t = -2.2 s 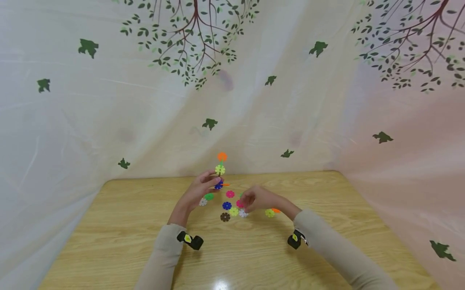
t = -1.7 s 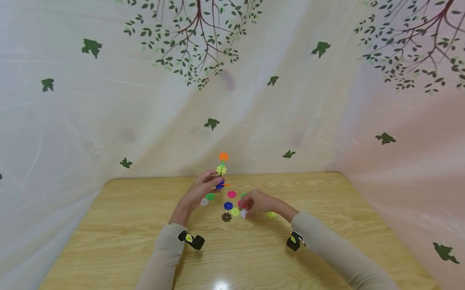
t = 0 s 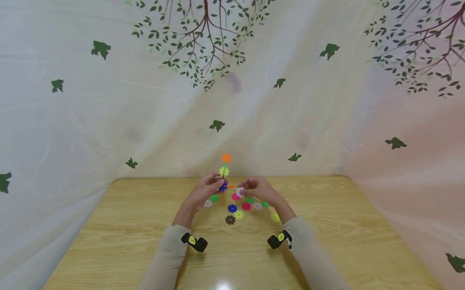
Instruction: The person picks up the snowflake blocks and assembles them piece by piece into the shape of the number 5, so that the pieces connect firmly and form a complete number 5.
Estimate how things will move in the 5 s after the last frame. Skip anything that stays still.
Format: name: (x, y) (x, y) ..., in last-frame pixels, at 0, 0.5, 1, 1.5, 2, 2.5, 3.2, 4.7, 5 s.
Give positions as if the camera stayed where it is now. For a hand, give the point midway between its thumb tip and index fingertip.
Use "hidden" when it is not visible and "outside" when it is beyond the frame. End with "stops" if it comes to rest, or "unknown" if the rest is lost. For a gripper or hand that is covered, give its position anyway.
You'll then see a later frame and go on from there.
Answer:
white snowflake block: (240, 192) (236, 183) (236, 184) stops
right hand: (240, 190) (236, 179) (236, 180) stops

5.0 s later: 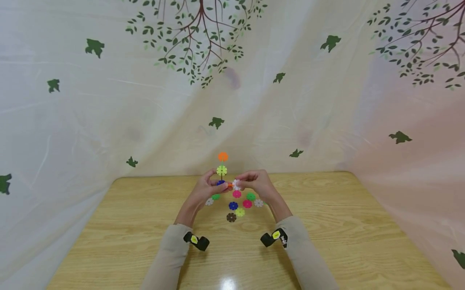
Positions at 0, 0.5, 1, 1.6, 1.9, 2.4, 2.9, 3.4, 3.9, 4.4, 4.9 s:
orange snowflake block: hidden hidden hidden (283, 210) (283, 210) (282, 209) (283, 209) (281, 206) (276, 200) (257, 185) (242, 183)
right hand: (237, 181) (235, 180) (235, 181) (246, 191) (263, 201) (282, 208) (285, 210) (283, 207) (277, 198) (258, 184) (244, 182)

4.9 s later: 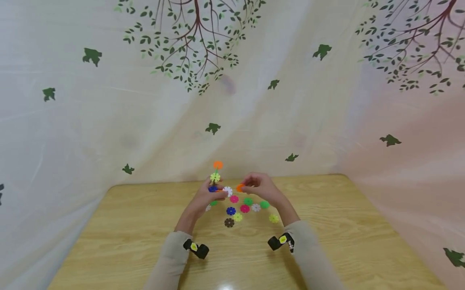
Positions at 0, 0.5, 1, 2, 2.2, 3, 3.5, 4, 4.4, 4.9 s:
right hand: (242, 187) (238, 190) (237, 190) (238, 192) (239, 193) (237, 191) (244, 194) (266, 209) (273, 216) (271, 219)

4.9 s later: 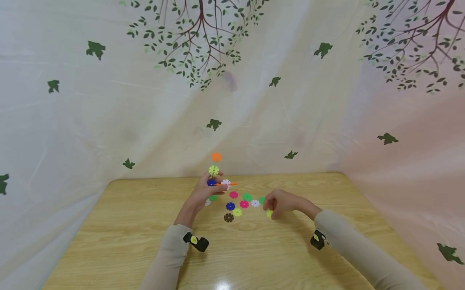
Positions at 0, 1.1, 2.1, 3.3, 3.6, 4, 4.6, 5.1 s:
yellow snowflake block: (270, 213) (258, 199) (241, 178) (238, 182) stops
right hand: (270, 214) (260, 197) (243, 175) (240, 180) stops

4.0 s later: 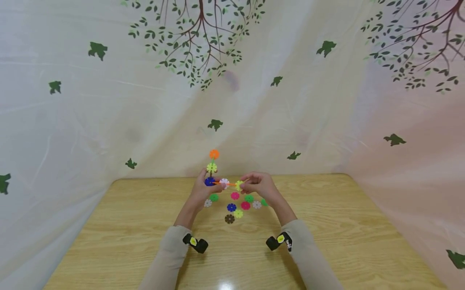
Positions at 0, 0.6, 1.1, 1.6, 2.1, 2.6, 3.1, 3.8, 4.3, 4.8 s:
multicolored snowflake block assembly: (211, 168) (213, 168) (213, 168) (216, 170) (216, 170) (216, 168) (216, 169) (222, 159) (227, 158) (228, 160)

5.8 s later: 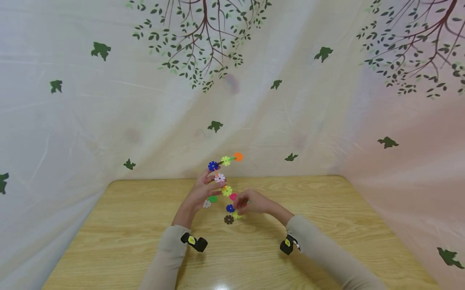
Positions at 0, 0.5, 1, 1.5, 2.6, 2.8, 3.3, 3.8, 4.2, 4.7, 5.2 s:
yellow snowflake block: (227, 191) (228, 192) (227, 192) (226, 191) (223, 189) (223, 190) (223, 189) (220, 189) (218, 191) stops
yellow snowflake block: (237, 215) (237, 215) (237, 215) (238, 216) (233, 187) (233, 186) (231, 185) (227, 186) (225, 188) stops
left hand: (222, 174) (222, 175) (222, 174) (222, 174) (218, 171) (219, 171) (220, 171) (217, 171) (216, 171) stops
right hand: (237, 211) (236, 215) (237, 216) (238, 219) (233, 185) (233, 184) (232, 184) (229, 186) (226, 188) stops

